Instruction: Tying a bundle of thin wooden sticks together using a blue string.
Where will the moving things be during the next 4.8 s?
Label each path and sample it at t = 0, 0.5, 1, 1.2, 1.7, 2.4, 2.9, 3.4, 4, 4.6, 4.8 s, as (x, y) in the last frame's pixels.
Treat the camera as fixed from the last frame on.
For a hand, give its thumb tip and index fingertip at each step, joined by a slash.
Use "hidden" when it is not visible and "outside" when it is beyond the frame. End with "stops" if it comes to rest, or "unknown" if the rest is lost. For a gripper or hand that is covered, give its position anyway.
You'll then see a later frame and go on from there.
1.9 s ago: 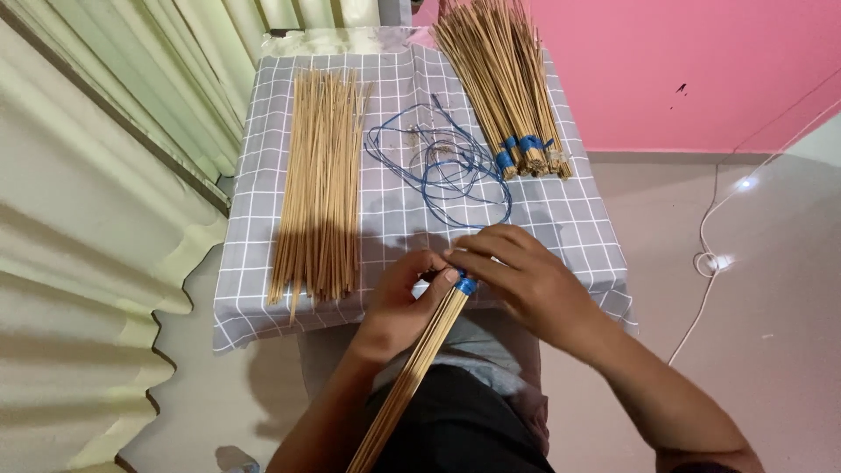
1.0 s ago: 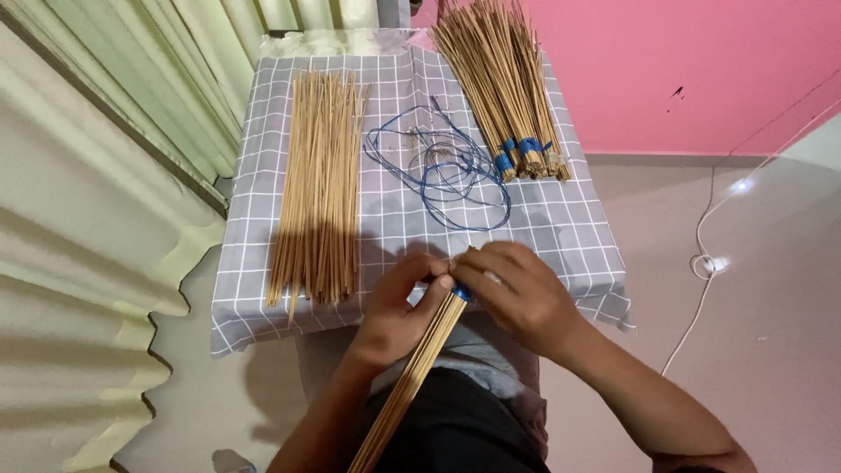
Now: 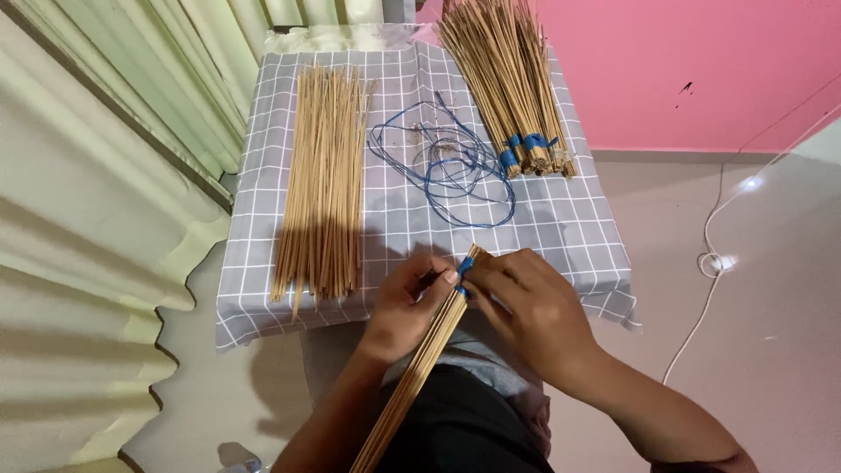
right hand: (473, 279)/(468, 276) (473, 280)/(465, 275) (473, 272)/(454, 260) (480, 273)/(451, 263) (464, 273)/(452, 267) (475, 283)/(460, 276) (463, 278)/(456, 270) (461, 278)/(456, 265) (463, 301)/(472, 287) (468, 289)/(480, 291) (496, 279)/(499, 298)

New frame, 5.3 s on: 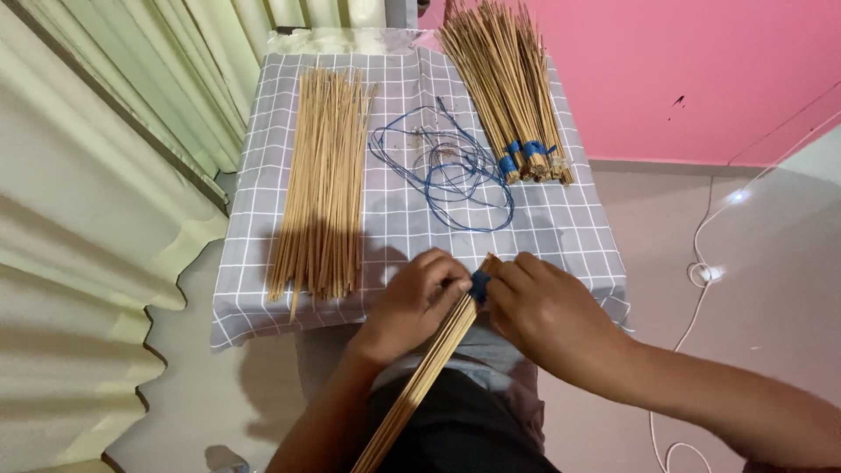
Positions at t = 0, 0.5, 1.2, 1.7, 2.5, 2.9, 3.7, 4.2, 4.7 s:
blue binding string: (478, 285) (483, 291) (481, 286) (479, 289) (487, 289) (491, 292) (494, 298) stops
left hand: (467, 284)/(467, 281) (472, 303)/(469, 296) (466, 300)/(461, 298) (466, 306)/(464, 299) (470, 298)/(468, 296) (474, 300)/(477, 297) (475, 299)/(474, 304) (483, 295)/(481, 300) (480, 297)/(472, 309)
right hand: (487, 306)/(489, 290) (492, 310)/(496, 304) (491, 308)/(498, 308) (484, 317)/(488, 314) (499, 315)/(500, 317) (505, 316)/(504, 319) (514, 319)/(518, 326) stops

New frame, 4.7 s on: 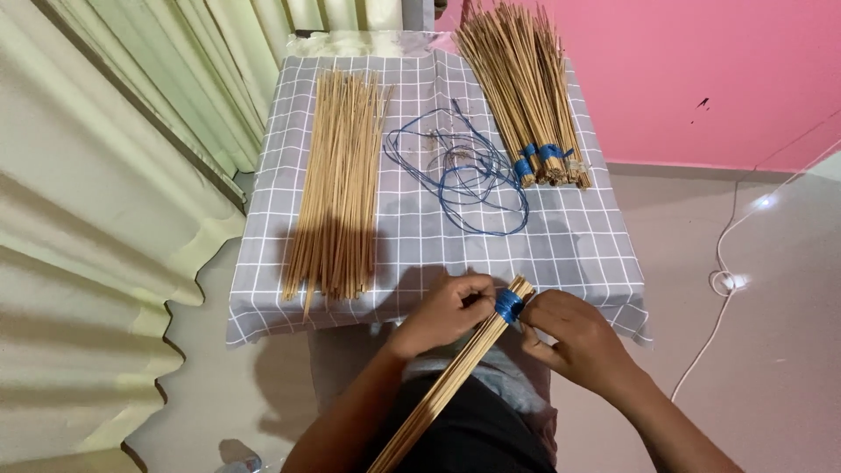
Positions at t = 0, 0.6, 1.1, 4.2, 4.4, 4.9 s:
tied bundle of wooden sticks: (452, 376) (440, 388) (376, 312) (557, 103) stops
blue binding string: (509, 305) (526, 308) (533, 430) (576, 168) stops
left hand: (493, 302)/(485, 314) (533, 349)/(526, 345) (513, 424)/(525, 412) (470, 424)/(459, 427) (460, 409)/(449, 405) (363, 243)/(364, 232)
right hand: (520, 327)/(527, 336) (587, 306)/(577, 335) (481, 329)/(461, 345) (571, 106)/(575, 112) (568, 124)/(570, 109) (400, 187)/(399, 189)

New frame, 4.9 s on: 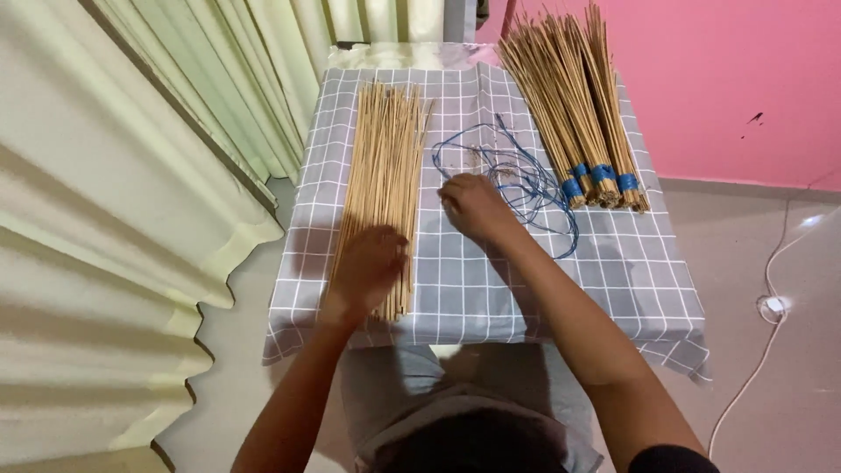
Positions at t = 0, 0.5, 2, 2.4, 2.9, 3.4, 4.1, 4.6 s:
small bunch of untied wooden sticks: hidden hidden (446, 197) (463, 167) (478, 153) (484, 159) (484, 167) (487, 168)
left hand: (405, 257)/(405, 245) (366, 243)/(341, 225) (417, 237)/(414, 228) (460, 236)/(453, 222) (458, 252)/(465, 250) (470, 249)/(474, 247) (481, 255)/(477, 249) (481, 277)/(477, 266)
right hand: (445, 201)/(443, 203) (388, 234)/(403, 234) (445, 217)/(439, 213) (455, 210)/(457, 204) (473, 207)/(474, 200) (480, 217)/(479, 206) (486, 221)/(485, 212) (486, 233)/(481, 219)

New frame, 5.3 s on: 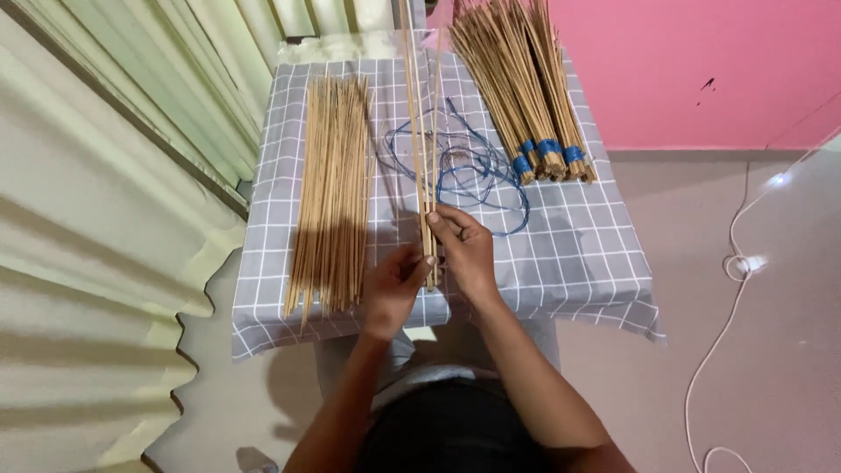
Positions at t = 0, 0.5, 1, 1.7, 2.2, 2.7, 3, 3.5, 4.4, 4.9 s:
small bunch of untied wooden sticks: (423, 155) (422, 152) (432, 155) (444, 170) (437, 172) (426, 171) (421, 160) (428, 156) (422, 165) (441, 166)
left hand: (431, 256)/(425, 244) (431, 259)/(423, 246) (434, 261)/(426, 247) (362, 231)/(352, 232) (346, 229)/(343, 238) (336, 226)/(332, 235) (398, 238)/(397, 239) (333, 236)/(330, 237) (411, 263)/(410, 258) (312, 241)/(310, 245)
right hand: (432, 216)/(431, 206) (435, 217)/(432, 206) (433, 216)/(432, 206) (451, 224)/(441, 230) (445, 229)/(437, 233) (428, 222)/(420, 231) (425, 218)/(410, 225) (436, 224)/(427, 240) (423, 231)/(415, 242) (436, 228)/(429, 242)

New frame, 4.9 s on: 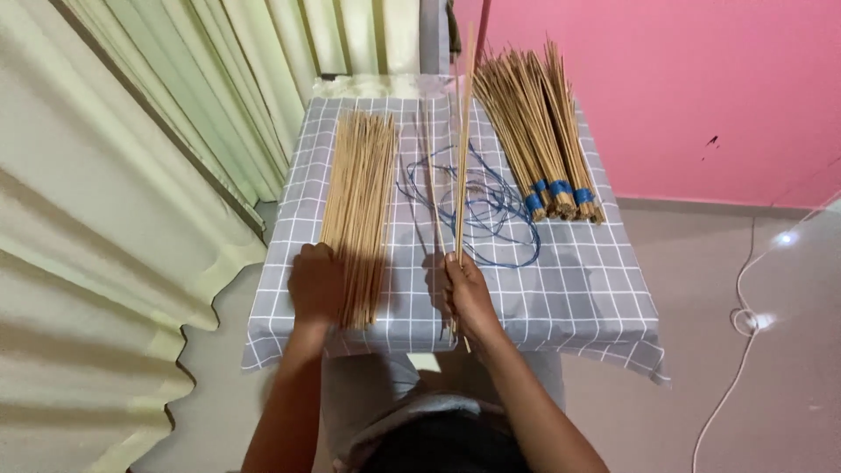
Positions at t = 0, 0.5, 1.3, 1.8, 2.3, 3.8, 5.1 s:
small bunch of untied wooden sticks: (461, 197) (466, 196) (466, 191) (459, 193) (474, 183) (484, 198) (468, 184)
left hand: (331, 259)/(329, 263) (338, 253)/(335, 263) (332, 252)/(330, 259) (337, 241)/(342, 248) (424, 259)/(440, 274) (343, 251)/(337, 257) (402, 245)/(408, 256)
right hand: (452, 254)/(445, 267) (456, 256)/(448, 269) (458, 252)/(450, 266) (453, 254)/(445, 270) (448, 239)/(444, 248) (468, 244)/(460, 257) (449, 239)/(443, 256)

